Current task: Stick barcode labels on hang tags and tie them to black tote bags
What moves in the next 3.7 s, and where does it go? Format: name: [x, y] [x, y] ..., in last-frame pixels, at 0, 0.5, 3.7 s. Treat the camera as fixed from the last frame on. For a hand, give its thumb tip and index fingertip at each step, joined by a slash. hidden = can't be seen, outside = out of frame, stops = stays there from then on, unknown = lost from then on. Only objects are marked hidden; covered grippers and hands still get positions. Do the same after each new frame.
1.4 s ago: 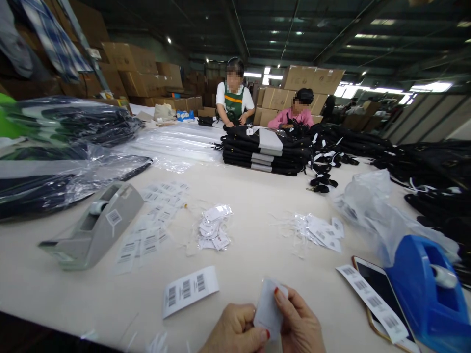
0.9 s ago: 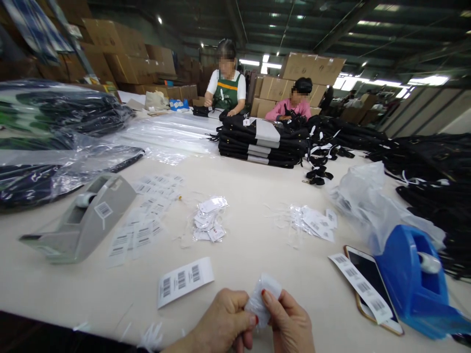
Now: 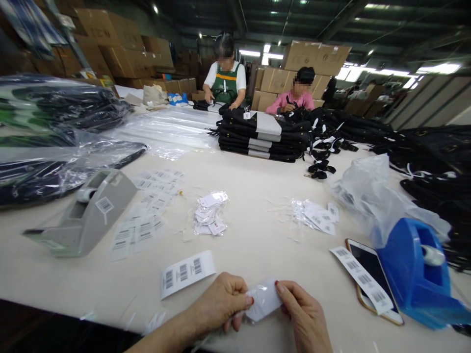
barcode label backing strip: [188, 273] [188, 273] [178, 256]
left hand: [256, 301]/[251, 308] [231, 286]/[230, 298] [180, 266]/[184, 258]
right hand: [278, 285]/[273, 293] [284, 292]/[282, 300] [279, 338]/[278, 289]

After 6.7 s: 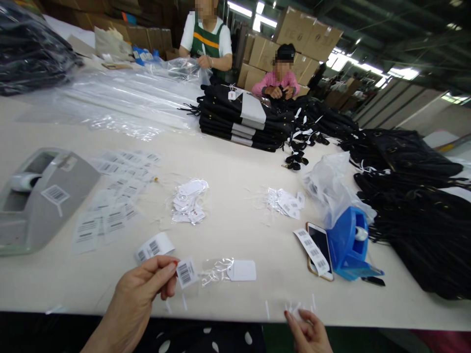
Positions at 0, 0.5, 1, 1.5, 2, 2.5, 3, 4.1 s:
white hang tag with string: [242, 270] [242, 270] [242, 270] [241, 270] [241, 269] [243, 268] [243, 268] [226, 273]
barcode sticker: [186, 273] [223, 273] [233, 278] [244, 270] [244, 271] [245, 269] hidden [228, 273]
left hand: [178, 265]/[175, 271] [208, 276]/[217, 273] [214, 294]/[219, 273] [225, 294]/[236, 286] [230, 294]/[241, 275] [235, 292]/[241, 274] [231, 292]/[240, 277] [211, 280]/[222, 265]

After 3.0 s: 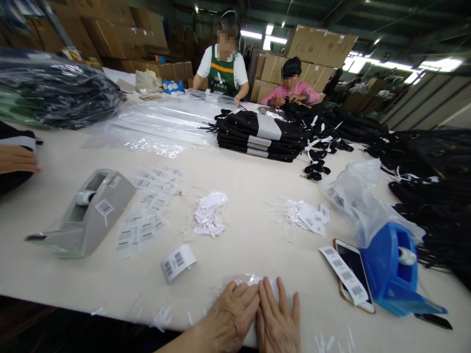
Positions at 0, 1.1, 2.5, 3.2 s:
white hang tag with string: [266, 287] [248, 291] [264, 304] [267, 302]
barcode sticker: hidden [251, 292] [265, 305] [269, 305]
left hand: [254, 313]/[263, 298] [233, 297]/[244, 282] [254, 302]/[251, 283] [231, 323]/[223, 327]
right hand: [266, 309]/[262, 286] [257, 302]/[260, 280] [263, 301]/[265, 284] [279, 294]/[282, 281]

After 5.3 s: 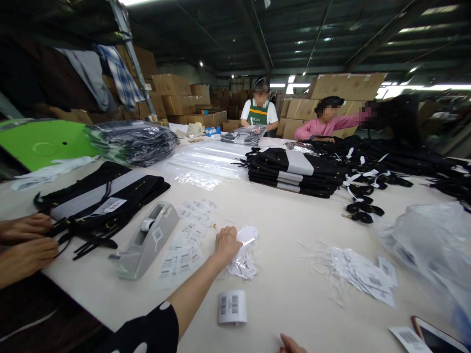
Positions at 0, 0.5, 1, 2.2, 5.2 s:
white hang tag with string: [247, 236] [248, 234] [291, 307] outside hidden
barcode label backing strip: [232, 307] [232, 307] [232, 307] [232, 307] [274, 346]
left hand: [238, 242]/[236, 235] [238, 243]/[238, 239] [285, 317]/[270, 314] outside outside/[270, 321]

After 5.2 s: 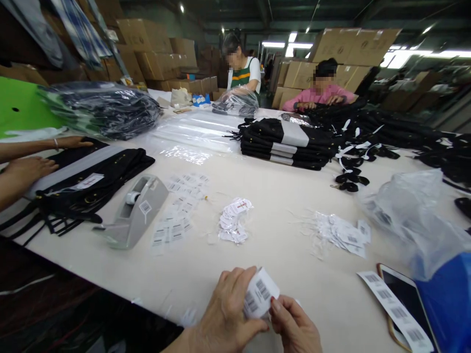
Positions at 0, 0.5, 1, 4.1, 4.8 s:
barcode label backing strip: [259, 293] [265, 301] [260, 314] [212, 273] [212, 273]
barcode sticker: [264, 287] [273, 301] hidden [293, 313] [288, 315]
left hand: [256, 315]/[258, 274] [271, 326]/[267, 327] [274, 331]/[267, 337] [269, 313]/[276, 303] [271, 331]/[276, 336]
right hand: [273, 299]/[271, 312] [273, 325]/[273, 297] [271, 330]/[262, 309] [310, 316]/[307, 318] [295, 310]/[299, 323]

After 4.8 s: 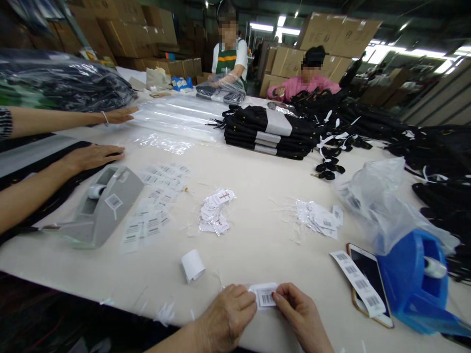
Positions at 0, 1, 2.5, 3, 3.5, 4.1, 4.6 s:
white hang tag with string: [263, 296] [264, 295] [244, 299] [245, 301] [269, 306] [291, 304] [341, 218]
barcode sticker: [266, 297] [267, 297] [244, 300] [244, 302] [268, 305] [292, 300] [341, 219]
left hand: [250, 314]/[255, 317] [250, 320]/[263, 303] [245, 310]/[246, 287] [235, 303]/[237, 292] [254, 324]/[250, 314] [248, 334]/[239, 332] [196, 265]/[197, 247]
right hand: [273, 292]/[277, 303] [272, 293]/[274, 303] [259, 314]/[256, 295] [261, 311]/[265, 291] [273, 301]/[273, 292] [294, 289]/[296, 285] [331, 217]/[336, 216]

